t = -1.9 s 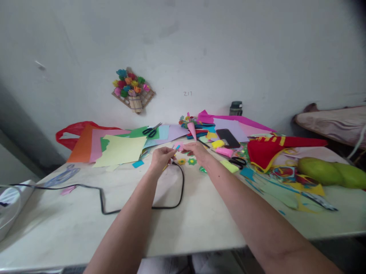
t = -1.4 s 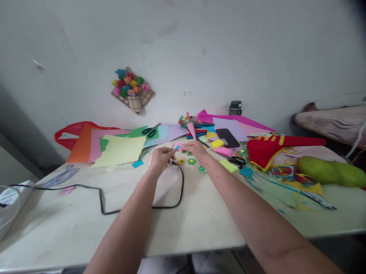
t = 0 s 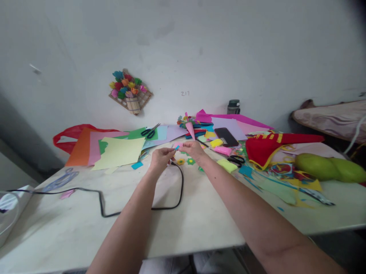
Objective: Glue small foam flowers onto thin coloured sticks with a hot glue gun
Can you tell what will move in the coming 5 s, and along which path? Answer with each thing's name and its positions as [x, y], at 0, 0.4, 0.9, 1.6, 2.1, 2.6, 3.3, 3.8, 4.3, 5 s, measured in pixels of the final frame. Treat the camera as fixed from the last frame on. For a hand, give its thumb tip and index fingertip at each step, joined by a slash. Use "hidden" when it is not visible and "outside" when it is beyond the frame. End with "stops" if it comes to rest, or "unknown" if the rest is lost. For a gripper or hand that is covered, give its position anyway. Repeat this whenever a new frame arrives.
thin blue stick: [171, 156] [171, 156] [171, 156] [171, 156] [171, 157] [169, 158] [165, 165] stops
small pink foam flower: [181, 148] [180, 148] [179, 148] [179, 147] [178, 147] [176, 145] [173, 145] stops
right hand: [179, 148]/[183, 152] [179, 148]/[185, 152] [179, 149]/[184, 152] [180, 148]/[181, 152] [179, 148]/[178, 148] [182, 145]/[178, 144] [183, 145]/[180, 143] [178, 147]/[174, 144] [178, 148]/[175, 145] [176, 148]/[173, 148]

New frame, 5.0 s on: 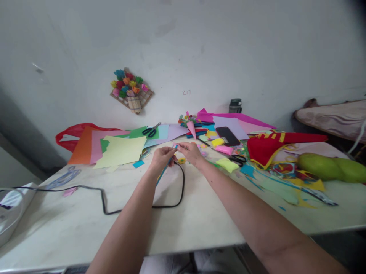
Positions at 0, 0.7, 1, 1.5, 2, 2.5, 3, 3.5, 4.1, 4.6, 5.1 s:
thin blue stick: [166, 166] [166, 165] [167, 163] [171, 152] [161, 165] stops
right hand: [177, 147]/[174, 147] [178, 148]/[176, 142] [179, 148]/[175, 143] [184, 145]/[178, 143] [180, 146]/[181, 145] [182, 148]/[180, 146] [182, 149]/[180, 147] [182, 148]/[179, 146] [181, 150]/[180, 145] stops

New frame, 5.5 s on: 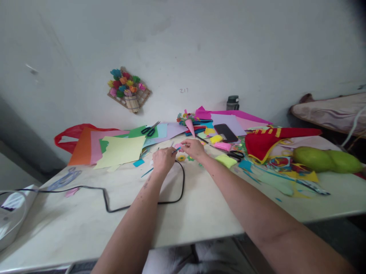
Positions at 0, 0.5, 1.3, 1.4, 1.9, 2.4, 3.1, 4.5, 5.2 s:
thin blue stick: [161, 162] [161, 162] [162, 162] [163, 160] [171, 152] [172, 153] [171, 153] [174, 152] [166, 159]
right hand: [179, 148]/[180, 145] [180, 146]/[179, 146] [186, 142]/[183, 141] [186, 143]/[183, 141] [185, 142]/[183, 139] [178, 144]/[176, 142] [181, 141]/[179, 139] [183, 145]/[179, 143] [185, 140]/[182, 139]

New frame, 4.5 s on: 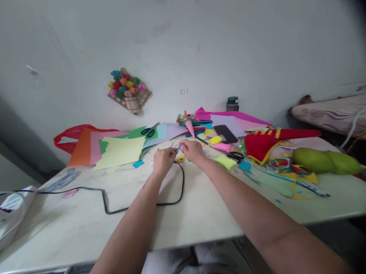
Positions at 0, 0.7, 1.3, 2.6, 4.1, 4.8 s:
thin blue stick: [173, 153] [166, 160] [162, 167] [162, 167] [163, 162] [170, 160]
small pink foam flower: [180, 146] [175, 145] [174, 146] [175, 146] [156, 135] [155, 141]
left hand: [177, 152]/[176, 149] [175, 149]/[175, 154] [172, 151]/[171, 156] [172, 153]/[171, 156] [160, 139]/[158, 139] [161, 142]/[159, 146]
right hand: [183, 145]/[179, 144] [185, 141]/[182, 140] [175, 147]/[173, 143] [177, 141]/[178, 150] [160, 159]/[162, 164] [166, 158]/[167, 162]

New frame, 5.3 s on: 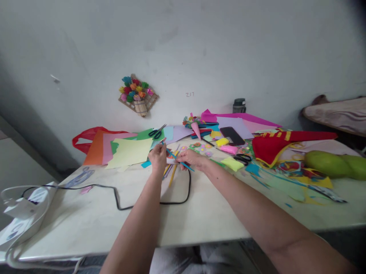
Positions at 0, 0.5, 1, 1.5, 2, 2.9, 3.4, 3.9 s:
thin blue stick: [179, 159] [177, 156] [179, 157] [180, 158] [178, 154] [169, 156] [167, 153] [172, 147]
small pink foam flower: [164, 141] [169, 139] [176, 141] [179, 145] [181, 141] [158, 135] hidden hidden
left hand: [166, 144]/[166, 148] [174, 146]/[172, 150] [177, 146]/[175, 150] [177, 148]/[176, 149] [176, 147]/[175, 147] [163, 145]/[167, 149] [160, 142]/[164, 146] [140, 146]/[146, 147]

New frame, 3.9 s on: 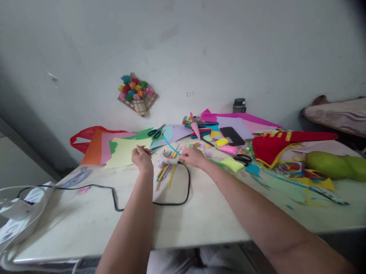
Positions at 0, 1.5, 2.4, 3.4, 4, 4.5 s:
thin blue stick: [171, 147] [158, 144] [152, 153] [151, 161] [157, 158] hidden
left hand: [138, 146]/[145, 147] [158, 148]/[158, 151] [151, 157]/[152, 155] [143, 151]/[144, 148] [147, 148]/[146, 146] [146, 131]/[144, 128]
right hand: [180, 157]/[182, 162] [180, 152]/[181, 158] [184, 152]/[183, 156] [187, 148]/[186, 151] [167, 157]/[166, 155] [159, 156]/[160, 158]

